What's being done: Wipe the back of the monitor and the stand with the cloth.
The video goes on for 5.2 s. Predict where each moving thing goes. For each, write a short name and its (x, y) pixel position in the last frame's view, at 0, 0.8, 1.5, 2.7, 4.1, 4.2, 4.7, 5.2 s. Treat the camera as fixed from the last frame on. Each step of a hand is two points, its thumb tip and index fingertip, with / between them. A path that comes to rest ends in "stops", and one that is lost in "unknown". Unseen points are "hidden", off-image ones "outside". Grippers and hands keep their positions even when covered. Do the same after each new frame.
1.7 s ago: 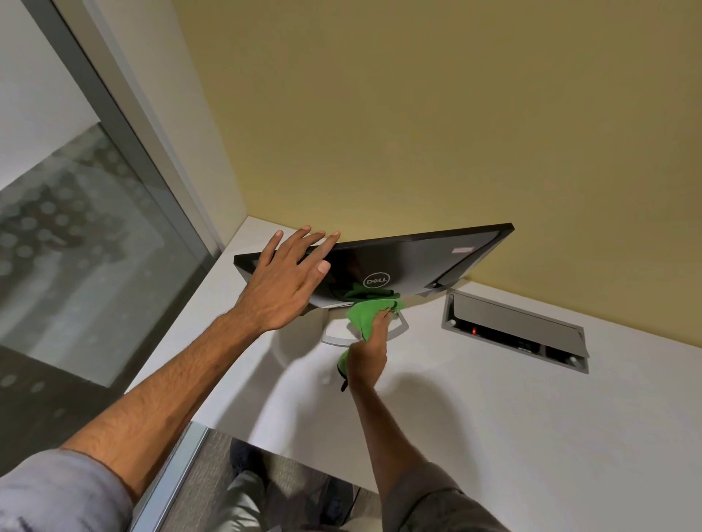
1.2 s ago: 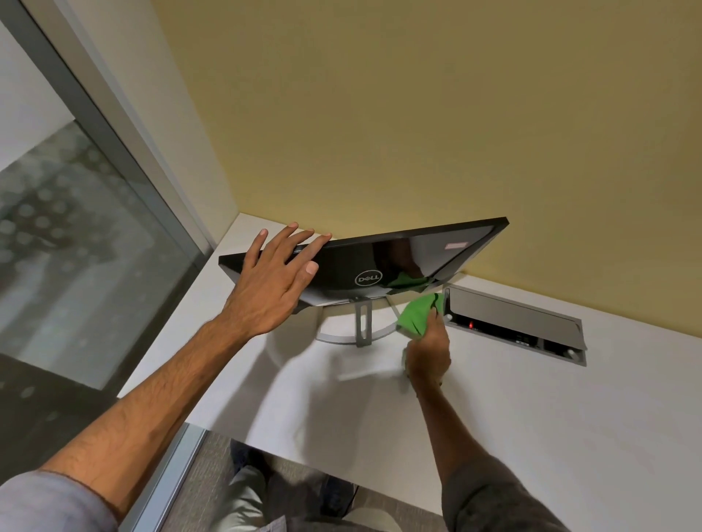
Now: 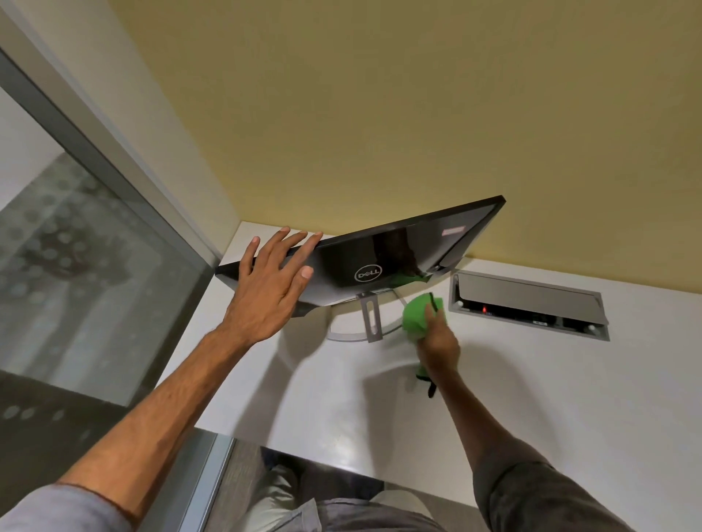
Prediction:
black Dell monitor: (365, 264) (371, 265) (372, 265) (369, 265) (330, 270) (334, 267) (333, 267) (339, 263)
green cloth with black trim: (420, 321) (405, 325) (412, 317) (372, 352) (381, 334) (379, 346) (373, 332) (353, 368)
left hand: (302, 265)/(312, 233) (303, 266)/(313, 237) (304, 267)/(313, 236) (309, 269)/(314, 237) (280, 281)/(292, 243) (279, 281)/(292, 242) stops
right hand: (425, 337)/(430, 307) (414, 332)/(415, 303) (413, 325)/(417, 303) (385, 352)/(393, 324) (352, 360)/(351, 343) (349, 372)/(351, 356) (362, 353)/(338, 324) (356, 377)/(354, 357)

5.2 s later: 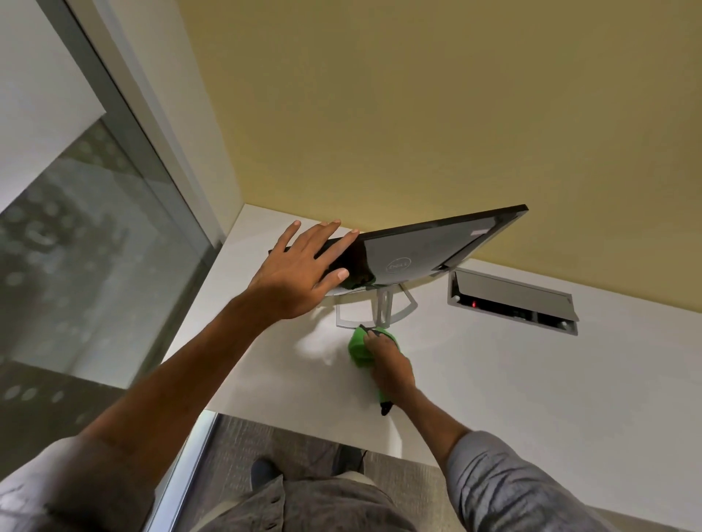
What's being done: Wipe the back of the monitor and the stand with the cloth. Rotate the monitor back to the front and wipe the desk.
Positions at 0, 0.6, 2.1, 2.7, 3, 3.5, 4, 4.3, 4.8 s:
black Dell monitor: (395, 253) (394, 255) (401, 252) (408, 259) (410, 263) stops
green cloth with black trim: (370, 353) (344, 338) (348, 331) (359, 367) (418, 383) (459, 419) (456, 431) stops
left hand: (342, 265)/(350, 226) (342, 271)/(346, 230) (340, 270)/(349, 228) (350, 268)/(350, 229) (356, 268)/(349, 229) (357, 276)/(347, 232) (350, 273)/(334, 226) (334, 275)/(327, 232) (334, 283)/(325, 242)
right hand: (373, 361)/(371, 343) (343, 345)/(338, 319) (345, 338)/(341, 320) (361, 368)/(352, 350) (431, 415)/(413, 378) (428, 440)/(428, 407) (443, 325)/(449, 293) (468, 252)/(484, 216) (488, 233)/(492, 214)

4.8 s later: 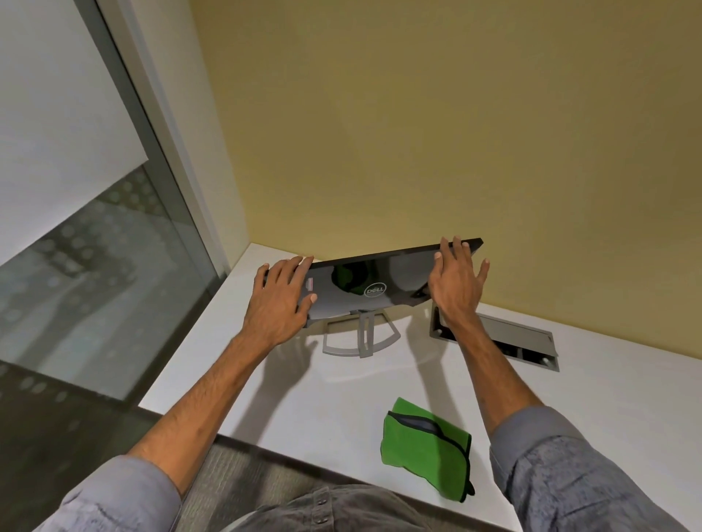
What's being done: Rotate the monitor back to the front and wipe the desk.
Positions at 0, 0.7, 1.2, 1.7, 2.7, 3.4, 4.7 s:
black Dell monitor: (373, 282) (369, 286) (368, 291) (371, 285) (383, 294) (383, 296) (377, 291)
left hand: (310, 292)/(305, 259) (322, 333)/(308, 292) (342, 357)/(322, 316) (371, 364)/(358, 326) (417, 362)/(420, 320) (357, 248)/(380, 207) (328, 254)/(350, 218)
right hand: (443, 257)/(449, 243) (422, 240)/(427, 230) (405, 235)/(413, 219) (391, 227)/(394, 211) (366, 219)/(367, 206) (374, 308)/(419, 289) (397, 296)/(429, 268)

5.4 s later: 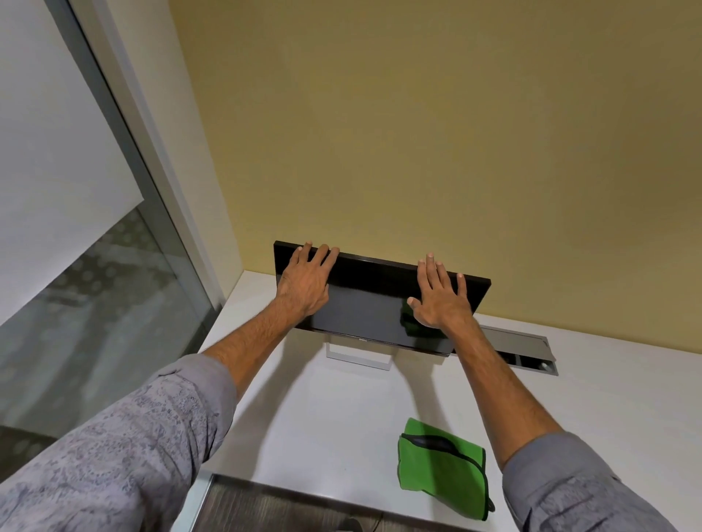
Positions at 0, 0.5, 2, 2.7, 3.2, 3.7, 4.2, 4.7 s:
black Dell monitor: (373, 302) (370, 296) (361, 294) stops
green cloth with black trim: (443, 467) (443, 467) (443, 467) (445, 456) (469, 435) (534, 388) (528, 392) (527, 384)
left hand: (322, 282)/(330, 245) (323, 282)/(323, 247) (364, 360)/(362, 331) (416, 463)/(404, 429) (439, 430)/(426, 419) (515, 351)/(500, 345) (514, 414)/(506, 379) (509, 403)/(498, 369)
right hand: (410, 295)/(427, 262) (410, 286)/(418, 255) (433, 390)/(428, 362) (463, 503)/(458, 460) (476, 452)/(477, 433) (535, 414)/(542, 415) (520, 413)/(523, 393) (519, 399)/(522, 382)

